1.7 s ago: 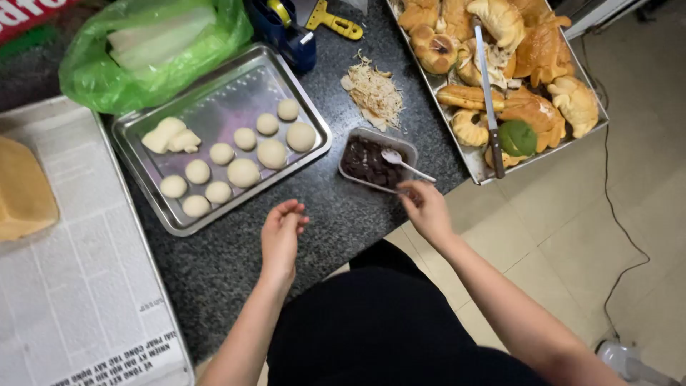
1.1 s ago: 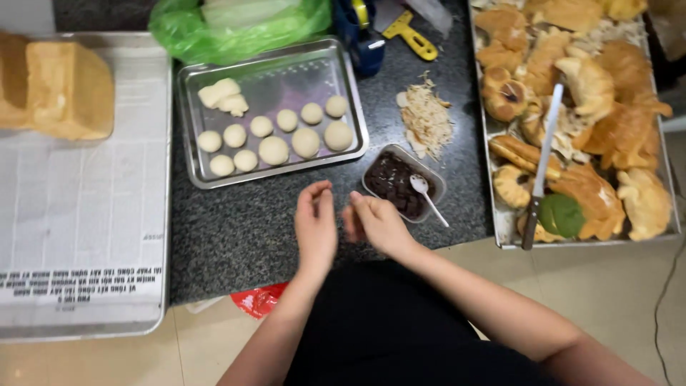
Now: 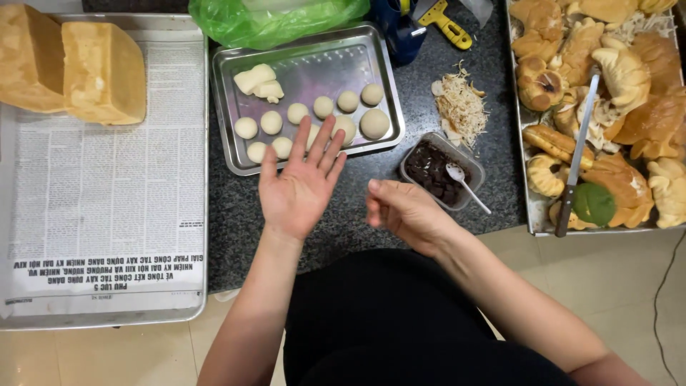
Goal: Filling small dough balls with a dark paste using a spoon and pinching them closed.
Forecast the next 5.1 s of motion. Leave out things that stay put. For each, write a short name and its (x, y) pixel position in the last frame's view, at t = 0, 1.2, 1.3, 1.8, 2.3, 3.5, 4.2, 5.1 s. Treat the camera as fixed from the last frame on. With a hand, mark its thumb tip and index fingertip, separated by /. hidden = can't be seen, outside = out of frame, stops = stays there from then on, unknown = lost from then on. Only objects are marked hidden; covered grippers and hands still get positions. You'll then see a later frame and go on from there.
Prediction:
small white dough ball: (245, 128) (256, 122) (256, 122) (351, 185) hidden (389, 204) (402, 214) (407, 208)
white plastic spoon: (466, 187) (466, 187) (466, 187) (466, 187) (487, 168) (478, 171) (477, 167) (491, 181)
left hand: (261, 143)/(307, 114) (264, 128)/(254, 105) (269, 132)/(259, 113) (355, 194)/(351, 175) (402, 186)/(380, 162) (389, 182)/(373, 156) (395, 226)/(394, 209) (407, 214)/(398, 203)
right hand: (377, 183)/(369, 199) (509, 200)/(491, 228) (522, 207)/(495, 228) (484, 207)/(507, 195) (504, 167)/(502, 164) (498, 174)/(491, 170) (498, 168)/(490, 165) (505, 181)/(501, 179)

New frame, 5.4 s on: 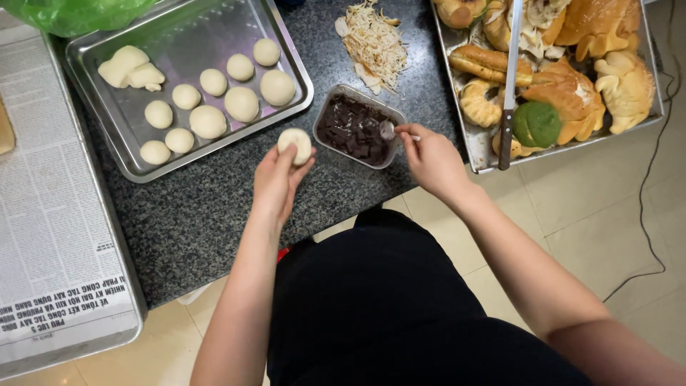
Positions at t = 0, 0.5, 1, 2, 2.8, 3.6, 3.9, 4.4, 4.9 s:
small white dough ball: (295, 145) (308, 153) (305, 167) (307, 164) (303, 168) (342, 149) (342, 149) (343, 155) (344, 159)
white plastic spoon: (398, 132) (373, 141) (397, 128) (369, 147) (377, 140) (400, 136) (401, 138) (399, 145) (392, 151)
clear plastic tub of dark paste: (358, 127) (358, 127) (358, 127) (358, 127) (361, 154) stops
left hand: (290, 145)/(299, 138) (304, 152)/(314, 145) (301, 167)/(310, 157) (301, 167)/(310, 154) (301, 172)/(304, 158) (356, 162)/(331, 131) (362, 159)/(334, 130) (352, 162)/(336, 138) (347, 159)/(341, 143)
right hand: (403, 138)/(398, 136) (378, 144)/(372, 142) (407, 128)/(401, 121) (379, 140)/(372, 142) (395, 131)/(383, 134) (417, 126)/(406, 129) (413, 133)/(402, 134) (407, 143)/(396, 146) (400, 152)/(390, 151)

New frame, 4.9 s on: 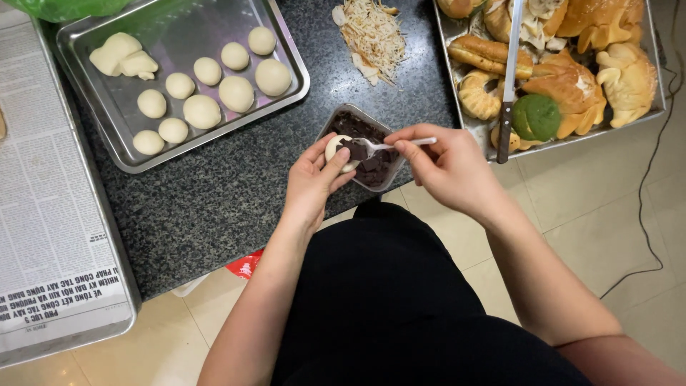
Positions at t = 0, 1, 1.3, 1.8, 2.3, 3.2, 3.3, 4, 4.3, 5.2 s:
small white dough ball: (341, 152) (338, 157) (339, 160) (337, 158) (336, 159) (287, 165) (286, 166) (299, 166) (308, 166) (305, 164)
left hand: (344, 152)/(339, 136) (331, 158)/(333, 136) (332, 161)/(336, 140) (335, 162)/(335, 138) (329, 160)/(331, 138) (274, 166)/(281, 147) (273, 165)/(281, 146) (281, 165)/(294, 148) (291, 163)/(304, 144) (297, 168)/(299, 138)
right hand: (398, 146)/(387, 145) (391, 154)/(387, 137) (373, 157)/(372, 133) (346, 173)/(340, 152) (381, 138)/(376, 127) (355, 140)/(357, 137) (348, 133)/(349, 129) (339, 152)/(341, 146) (325, 174)/(326, 165) (320, 169)/(320, 157)

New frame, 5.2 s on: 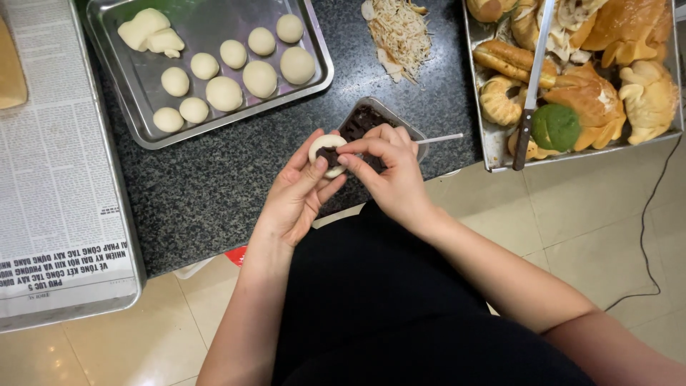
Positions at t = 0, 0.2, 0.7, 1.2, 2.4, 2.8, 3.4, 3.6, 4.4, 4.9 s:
small white dough ball: (328, 155) (332, 160) (339, 164) (344, 167) (343, 174) (342, 173) (347, 173) (348, 175) (352, 150) (336, 159)
left hand: (320, 159)/(322, 130) (327, 164)/(328, 140) (327, 165)/(338, 143) (339, 172)/(342, 142) (334, 179)/(342, 146) (340, 174)/(341, 146) (352, 175)/(330, 125) (353, 175)/(342, 134) (322, 161)/(339, 144) (308, 144)/(340, 134)
right hand: (343, 161)/(344, 150) (346, 166)/(349, 155) (360, 183)/(357, 143) (358, 180)/(364, 167) (364, 197)/(350, 158) (360, 186)/(359, 173) (360, 180)/(359, 164) (361, 183)/(367, 175) (365, 160)/(374, 149) (345, 168)/(354, 161)

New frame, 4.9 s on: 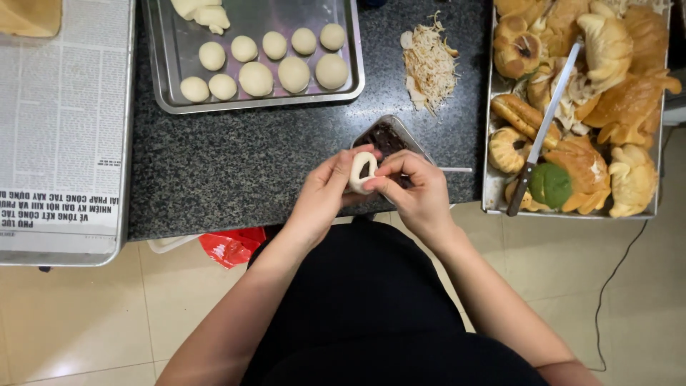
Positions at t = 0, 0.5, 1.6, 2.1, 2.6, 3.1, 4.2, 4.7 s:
small white dough ball: (363, 172) (355, 172) (341, 179) (340, 174) (342, 180) (344, 173) (354, 166) (351, 179)
left hand: (343, 151)/(370, 151) (341, 146)/(369, 160) (324, 133)/(356, 176) (322, 130)/(358, 180) (330, 135)/(350, 193) (324, 134)/(351, 185) (330, 130)/(371, 171) (346, 148)/(372, 174)
right hand: (370, 182)/(380, 177) (366, 175)/(366, 165) (346, 191)/(350, 170) (362, 187)/(363, 157) (358, 179)/(366, 174) (363, 173)/(368, 171) (360, 172)/(377, 166) (346, 196)/(366, 154)

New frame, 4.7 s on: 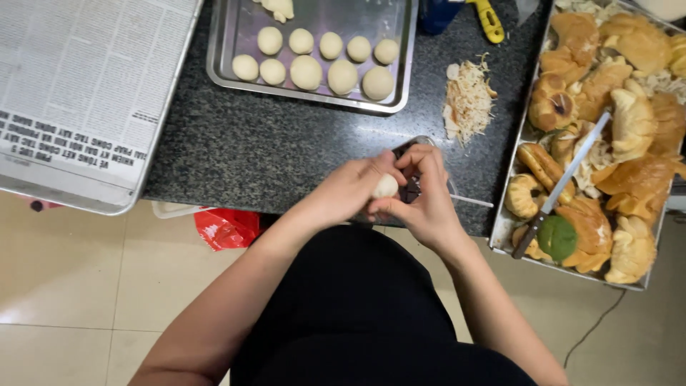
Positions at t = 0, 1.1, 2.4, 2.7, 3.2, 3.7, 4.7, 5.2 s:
small white dough ball: (385, 187) (245, 128) (248, 138) stops
small white dough ball: (245, 68) (245, 68) hidden hidden hidden hidden (335, 182) (345, 179)
left hand: (386, 156)/(400, 187) (272, 131)/(249, 108) (353, 166)/(354, 134) (361, 169)/(355, 129) (366, 175)/(353, 124) (361, 161)/(356, 119) (318, 194)/(320, 179) (335, 206)/(341, 172)
right hand: (371, 202)/(401, 167) (375, 184)/(379, 173) (478, 211)/(491, 206) (459, 214)/(477, 210) (452, 211)/(447, 206) (461, 209)/(462, 203) (441, 200)/(441, 188) (430, 205)/(427, 195)

